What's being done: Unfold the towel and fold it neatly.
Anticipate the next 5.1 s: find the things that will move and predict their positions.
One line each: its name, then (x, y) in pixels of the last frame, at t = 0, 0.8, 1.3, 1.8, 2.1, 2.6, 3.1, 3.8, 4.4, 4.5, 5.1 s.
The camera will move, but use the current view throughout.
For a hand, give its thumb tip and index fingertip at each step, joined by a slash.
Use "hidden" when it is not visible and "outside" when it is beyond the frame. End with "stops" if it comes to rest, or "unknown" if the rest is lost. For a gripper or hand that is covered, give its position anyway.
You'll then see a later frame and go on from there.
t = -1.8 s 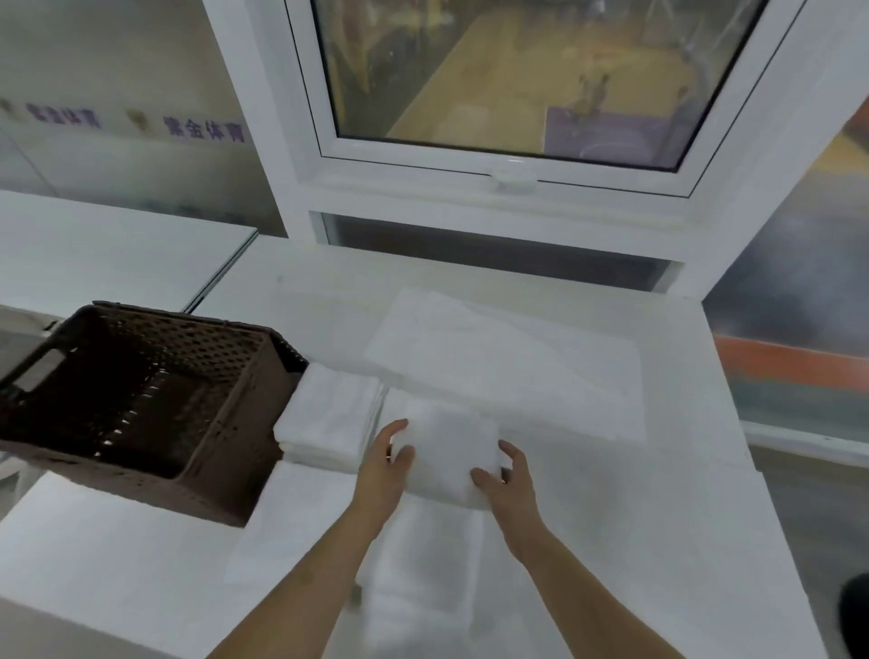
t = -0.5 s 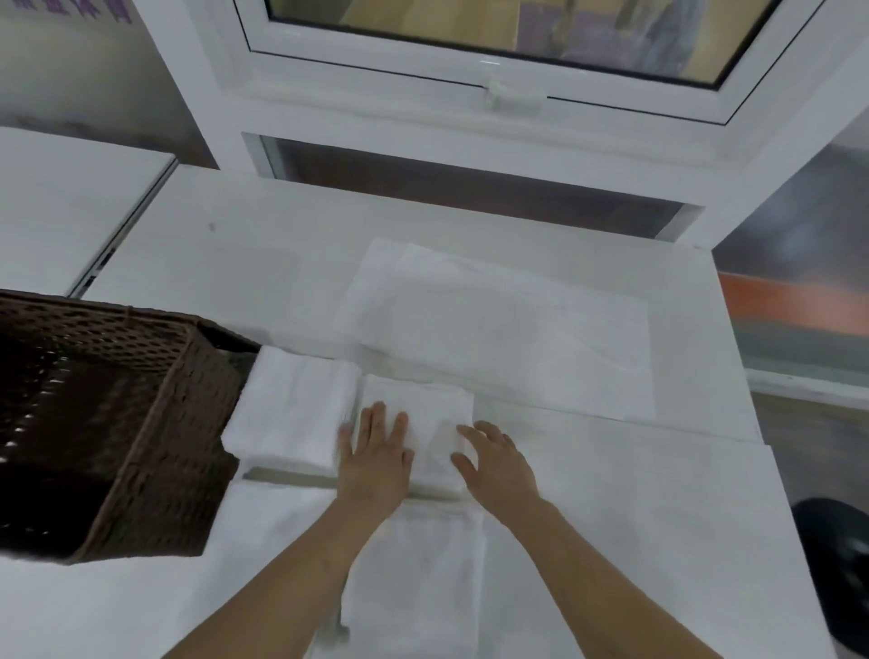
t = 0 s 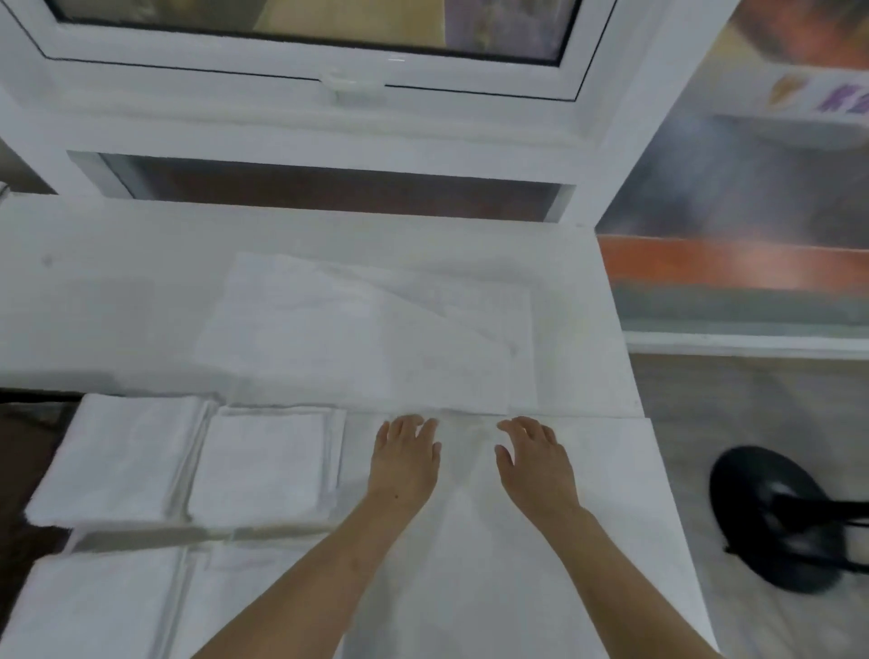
white towel: (373, 333) (373, 333) (402, 335) (478, 389) (575, 448) (543, 410) (548, 268) (514, 631) (494, 572) (488, 555) (476, 543)
left hand: (435, 447)/(432, 427) (490, 397)/(482, 399) (491, 305)/(472, 312) (575, 236)/(578, 229) (837, 208)/(784, 212) (529, 187)/(539, 165) outside (417, 643)/outside (402, 524)/(390, 558) (405, 504)/(396, 532) (410, 464)/(404, 456)
right hand: (503, 448)/(503, 426) (554, 450)/(552, 424) (504, 386)/(525, 336) (579, 463)/(550, 444) (782, 640)/outside (810, 382)/(807, 388) outside outside (582, 530)/(614, 561) (572, 503)/(593, 529) (544, 470)/(543, 443)

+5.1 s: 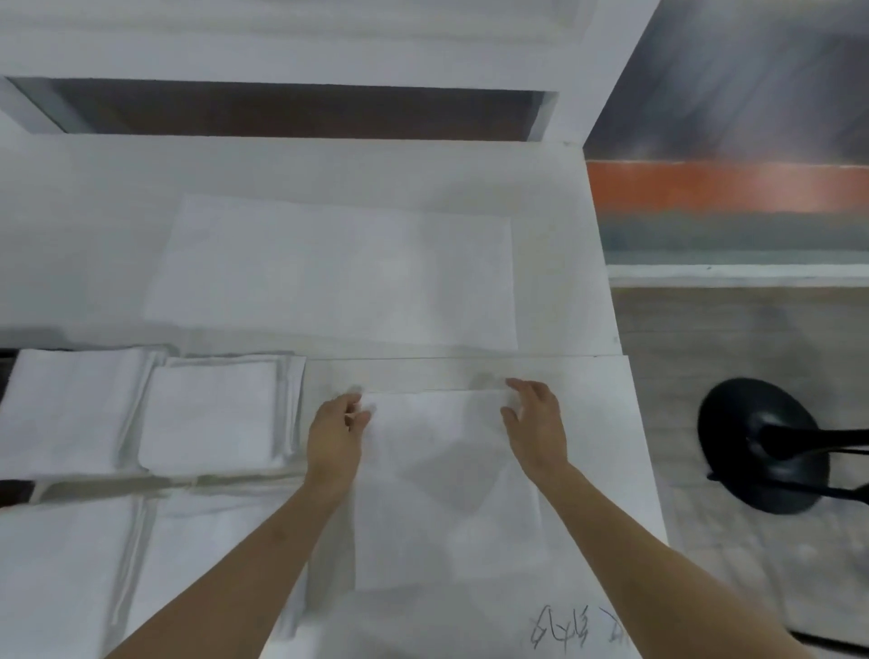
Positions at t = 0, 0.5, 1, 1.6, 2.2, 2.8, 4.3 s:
white towel: (443, 482) (444, 487) (448, 503) (454, 491) (447, 476) (455, 505) (456, 515)
left hand: (366, 411)/(362, 402) (406, 577)/(397, 558) (373, 565)/(373, 555) (396, 439)/(395, 431) (416, 496)/(420, 471) (427, 462)/(406, 450) (413, 520)/(403, 543)
right hand: (508, 412)/(509, 385) (490, 550)/(488, 528) (516, 569)/(514, 566) (526, 478)/(525, 479) (487, 475)/(479, 445) (481, 506)/(481, 482) (494, 525)/(508, 550)

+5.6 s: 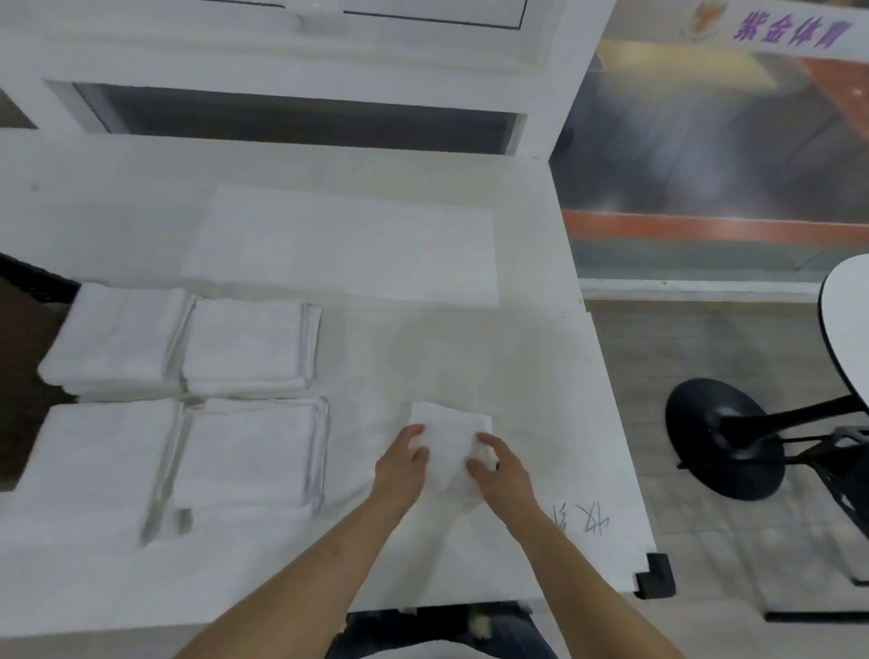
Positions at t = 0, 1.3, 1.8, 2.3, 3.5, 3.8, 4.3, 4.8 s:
white towel: (449, 443) (240, 445) (252, 453) (238, 442) stops
white towel: (346, 247) (346, 247) (346, 247) (346, 247) (346, 247) (386, 232) (413, 266) (436, 350)
left hand: (422, 449)/(424, 429) (210, 494)/(190, 494) (206, 498)/(204, 499) (253, 431)/(256, 413) (480, 296)/(482, 293) (505, 294)/(507, 288) (476, 311)/(481, 307) (404, 392)/(408, 401)
right hand: (471, 459)/(476, 435) (258, 415)/(212, 410) (245, 458)/(247, 422) (319, 415)/(328, 386) (536, 314)/(534, 300) (538, 306)/(544, 274) (550, 329)/(553, 330) (555, 419)/(551, 419)

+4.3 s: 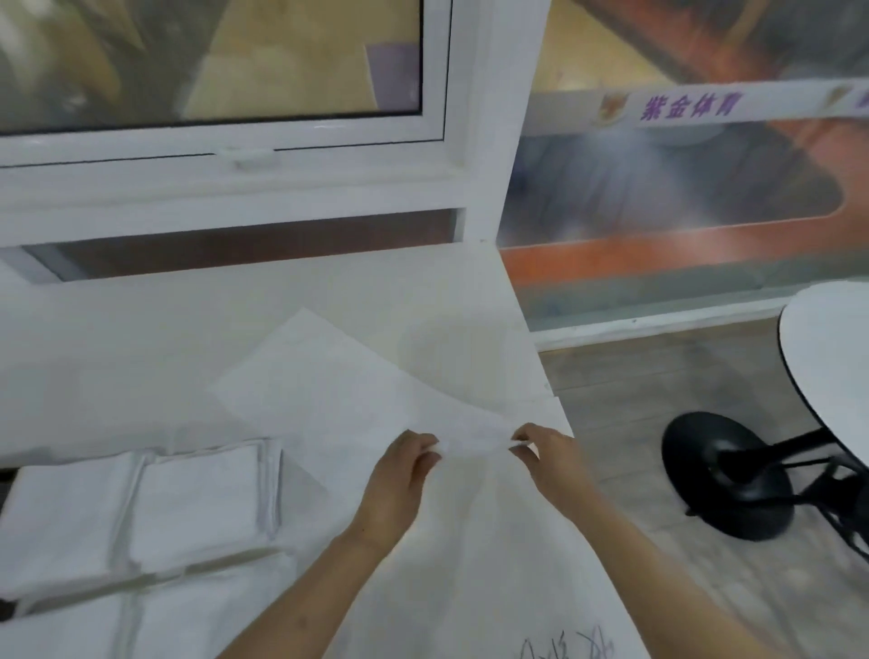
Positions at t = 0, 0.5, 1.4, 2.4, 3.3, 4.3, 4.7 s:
white towel: (360, 412) (384, 530) (380, 499) (384, 451) (381, 436) (416, 551) (425, 541)
left hand: (429, 454)/(434, 447) (354, 586)/(359, 597) (296, 481)/(302, 487) (312, 384)/(309, 391) (349, 448)/(347, 448) (370, 563)/(365, 561) (362, 494)/(368, 486)
right hand: (513, 445)/(516, 446) (522, 586)/(519, 583) (450, 430)/(448, 439) (405, 359)/(409, 365) (428, 427)/(427, 420) (504, 568)/(503, 576) (497, 500)/(498, 502)

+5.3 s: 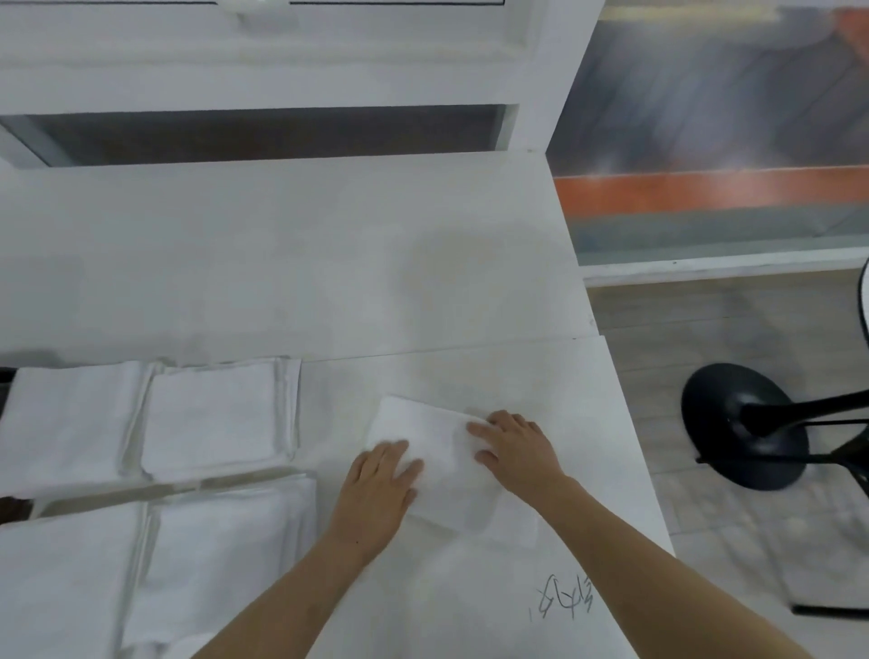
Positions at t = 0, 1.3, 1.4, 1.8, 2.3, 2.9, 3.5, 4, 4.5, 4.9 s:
white towel: (452, 469) (453, 394) (459, 385) (446, 499) (440, 471) (443, 456) (448, 463) (386, 540) (165, 637) outside
left hand: (409, 489)/(413, 467) (407, 394)/(421, 388) (404, 401)/(411, 378) (394, 538)/(419, 516) (389, 462)/(385, 490) (441, 481)/(436, 441) (409, 484)/(396, 450) (323, 544)/(336, 503) outside/(67, 628) outside
right hand: (482, 451)/(472, 425) (502, 402)/(502, 398) (509, 405)/(511, 393) (494, 535)/(491, 520) (490, 463)/(504, 485) (473, 475)/(473, 432) (476, 489)/(480, 456) (426, 561)/(421, 520) (241, 630)/(230, 582) (86, 658)/(59, 627)

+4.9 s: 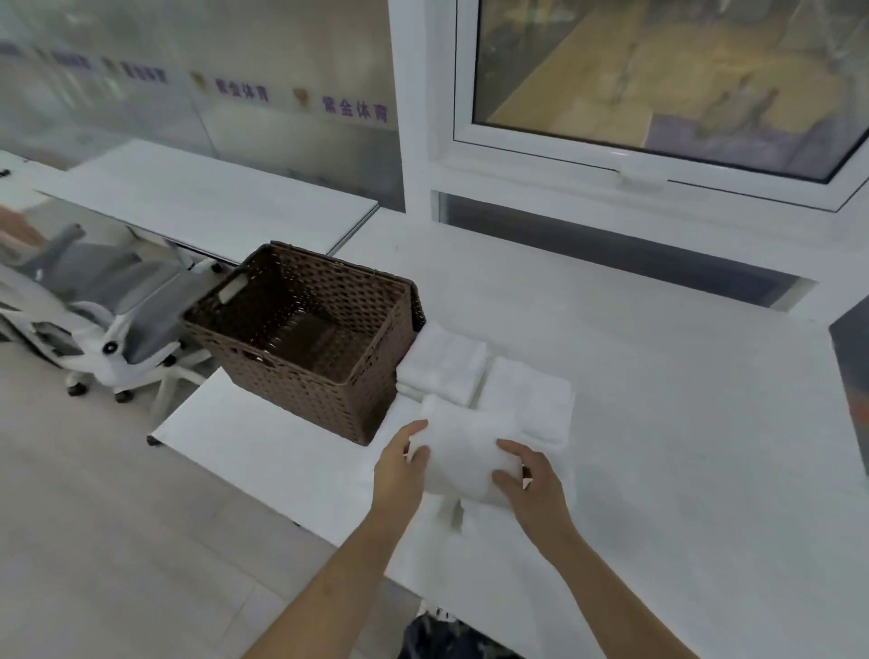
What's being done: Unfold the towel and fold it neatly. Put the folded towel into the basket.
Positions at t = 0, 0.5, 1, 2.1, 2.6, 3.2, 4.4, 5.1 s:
white towel: (466, 450) (420, 433) (405, 444) (407, 455) (344, 511) (146, 421) (272, 289) (299, 322)
stack of folded white towels: (384, 455) (384, 455) (384, 455) (410, 464) (355, 521) (163, 435) (270, 302) (296, 335)
left hand: (422, 448)/(429, 424) (407, 465)/(393, 441) (397, 469)/(394, 461) (394, 464)/(371, 501) (317, 518)/(331, 532) (80, 436)/(118, 431) (222, 257)/(238, 276) (221, 265)/(240, 266)
right hand: (497, 473)/(499, 446) (455, 415)/(429, 402) (444, 424)/(418, 417) (405, 429)/(422, 418) (349, 492)/(373, 485) (178, 408)/(184, 390) (275, 287)/(291, 300) (291, 313)/(334, 339)

